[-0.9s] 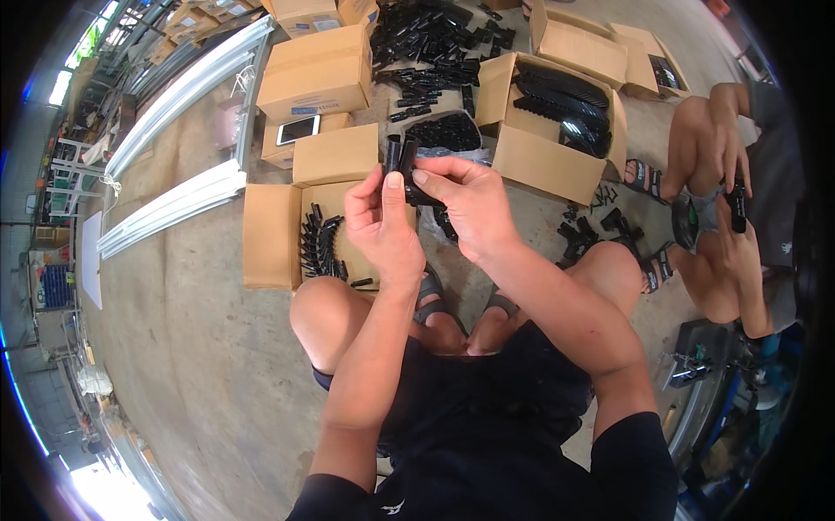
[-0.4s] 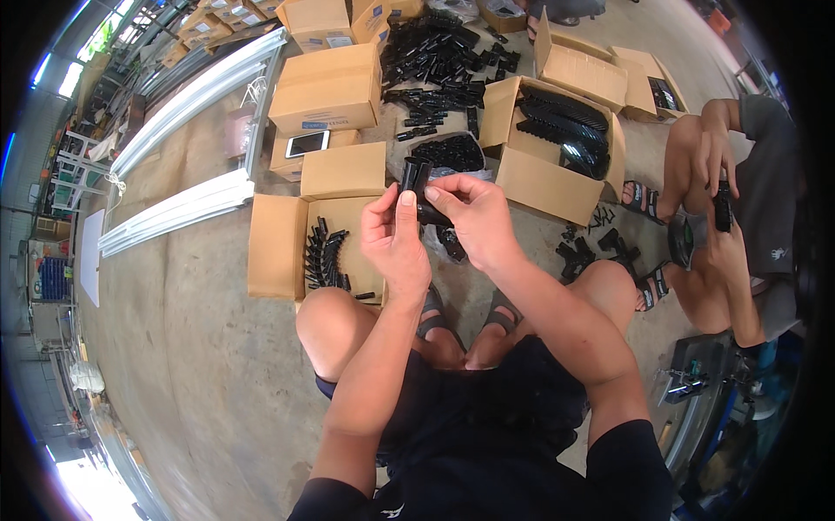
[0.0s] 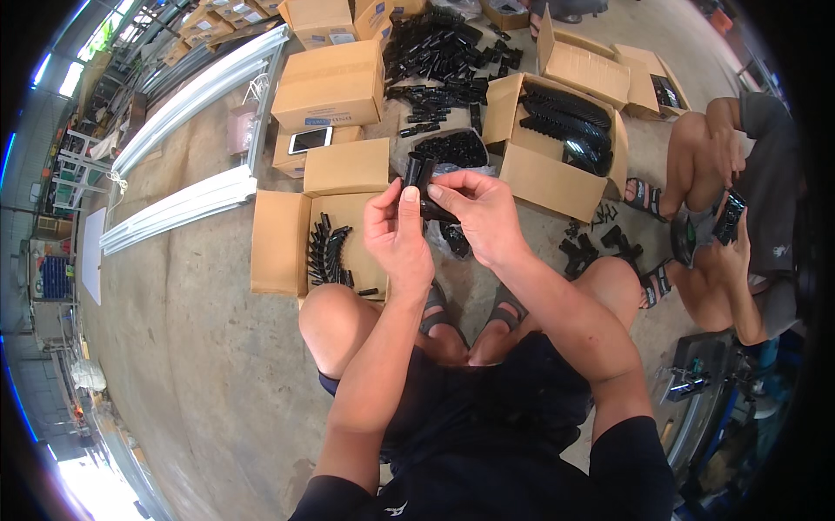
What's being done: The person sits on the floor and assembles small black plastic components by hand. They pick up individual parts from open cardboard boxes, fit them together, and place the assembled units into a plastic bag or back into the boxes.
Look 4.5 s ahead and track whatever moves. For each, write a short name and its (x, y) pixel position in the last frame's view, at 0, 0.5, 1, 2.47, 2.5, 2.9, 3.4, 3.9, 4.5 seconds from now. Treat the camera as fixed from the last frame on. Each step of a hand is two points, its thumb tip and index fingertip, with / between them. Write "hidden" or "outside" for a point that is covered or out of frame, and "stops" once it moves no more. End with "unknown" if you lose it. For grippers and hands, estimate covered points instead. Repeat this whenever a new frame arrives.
left hand: (411, 194)/(401, 184) (410, 193)/(402, 184) (414, 196)/(406, 186) (422, 195)/(415, 184) (422, 194)/(416, 183) (423, 194)/(415, 184) (411, 193)/(408, 185) (399, 189)/(399, 180) (360, 180)/(377, 183)
right hand: (433, 189)/(431, 187) (436, 189)/(439, 191) (437, 198)/(442, 193) (450, 192)/(454, 194) (450, 193)/(453, 195) (449, 195)/(452, 194) (442, 198)/(448, 195) (437, 190)/(443, 192) (614, 272)/(618, 273)

